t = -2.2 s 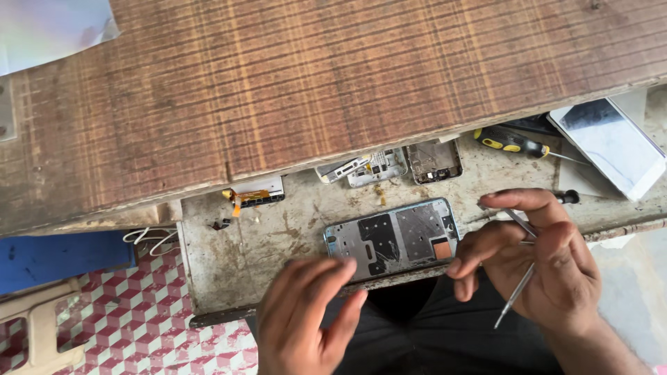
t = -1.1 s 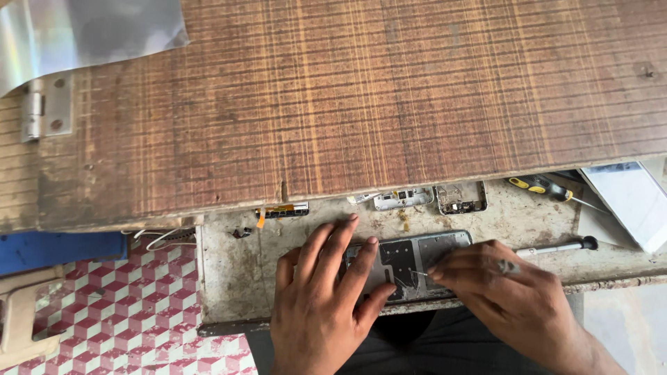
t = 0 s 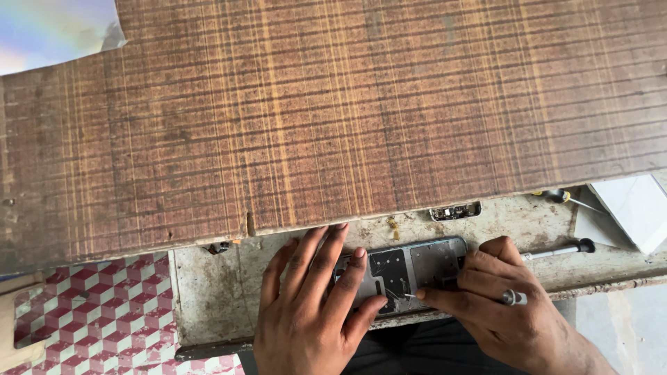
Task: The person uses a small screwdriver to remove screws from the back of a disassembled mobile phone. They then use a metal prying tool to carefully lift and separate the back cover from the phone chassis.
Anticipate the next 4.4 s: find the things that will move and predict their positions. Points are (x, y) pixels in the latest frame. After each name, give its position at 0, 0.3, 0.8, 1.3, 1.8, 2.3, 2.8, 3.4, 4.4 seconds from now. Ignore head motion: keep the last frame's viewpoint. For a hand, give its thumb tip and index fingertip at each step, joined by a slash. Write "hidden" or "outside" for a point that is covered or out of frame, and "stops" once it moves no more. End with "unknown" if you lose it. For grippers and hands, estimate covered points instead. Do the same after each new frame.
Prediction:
small silver precision screwdriver: (464, 297) (464, 296) (467, 296) (467, 296) (464, 295) (461, 289) (457, 289) (466, 290) (476, 310)
right hand: (442, 304)/(425, 292) (451, 296)/(425, 290) (459, 298)/(429, 292) (458, 296)/(431, 293) (450, 298)/(425, 293) (443, 301)/(425, 293) stops

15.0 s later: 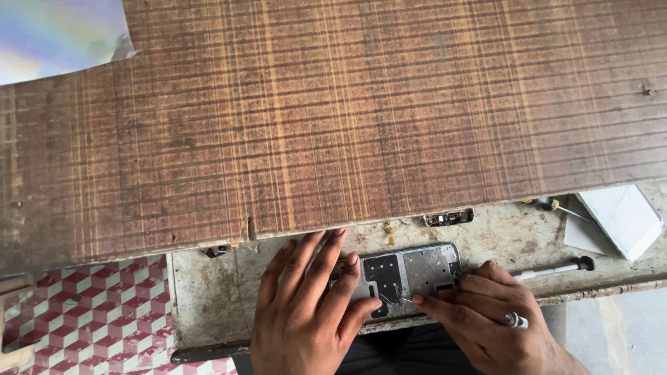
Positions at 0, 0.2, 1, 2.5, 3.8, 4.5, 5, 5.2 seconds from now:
right hand: (433, 314)/(425, 295) (431, 316)/(422, 299) (432, 317)/(422, 301) (429, 303)/(416, 287) (439, 304)/(424, 290) stops

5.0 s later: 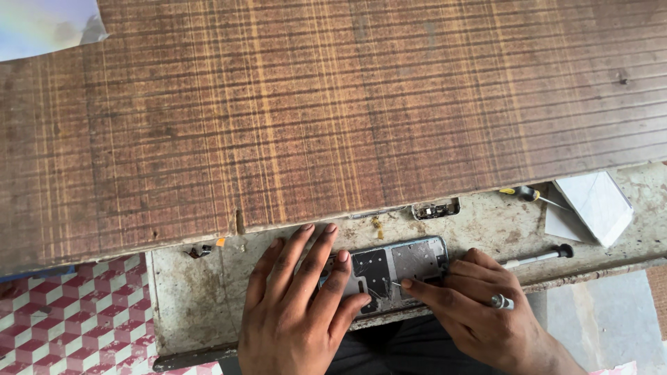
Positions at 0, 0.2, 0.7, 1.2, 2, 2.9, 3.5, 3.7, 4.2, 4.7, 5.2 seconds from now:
right hand: (423, 297)/(410, 280) (424, 295)/(410, 278) (423, 293)/(411, 278) (426, 298)/(414, 284) (425, 303)/(410, 286) (421, 307)/(415, 294) (421, 302)/(414, 290) (425, 305)/(419, 292) (421, 302)/(412, 289) stops

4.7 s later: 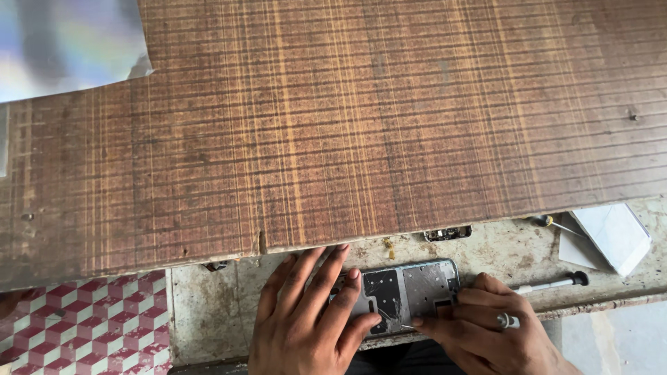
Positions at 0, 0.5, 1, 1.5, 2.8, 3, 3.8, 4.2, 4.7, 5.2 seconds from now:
small silver precision screwdriver: (460, 323) (460, 321) (459, 322) (460, 323) (458, 316) (452, 315) (438, 284) (437, 282) (535, 240) (490, 220)
left hand: (376, 324)/(352, 281) (375, 326)/(348, 278) (374, 324)/(347, 278) (374, 325)/(348, 279) (356, 332)/(352, 354) (347, 332)/(332, 354) (370, 277)/(367, 261) (369, 272)/(367, 252) (323, 272)/(324, 263) (313, 270)/(316, 263)
right hand: (433, 326)/(426, 314) (432, 326)/(423, 312) (433, 325)/(425, 314) (430, 326)/(424, 317) (430, 324)/(423, 310) (427, 328)/(421, 318) (419, 300)/(411, 292) (420, 299)/(412, 292) (503, 250)/(486, 232) (470, 242)/(460, 207)

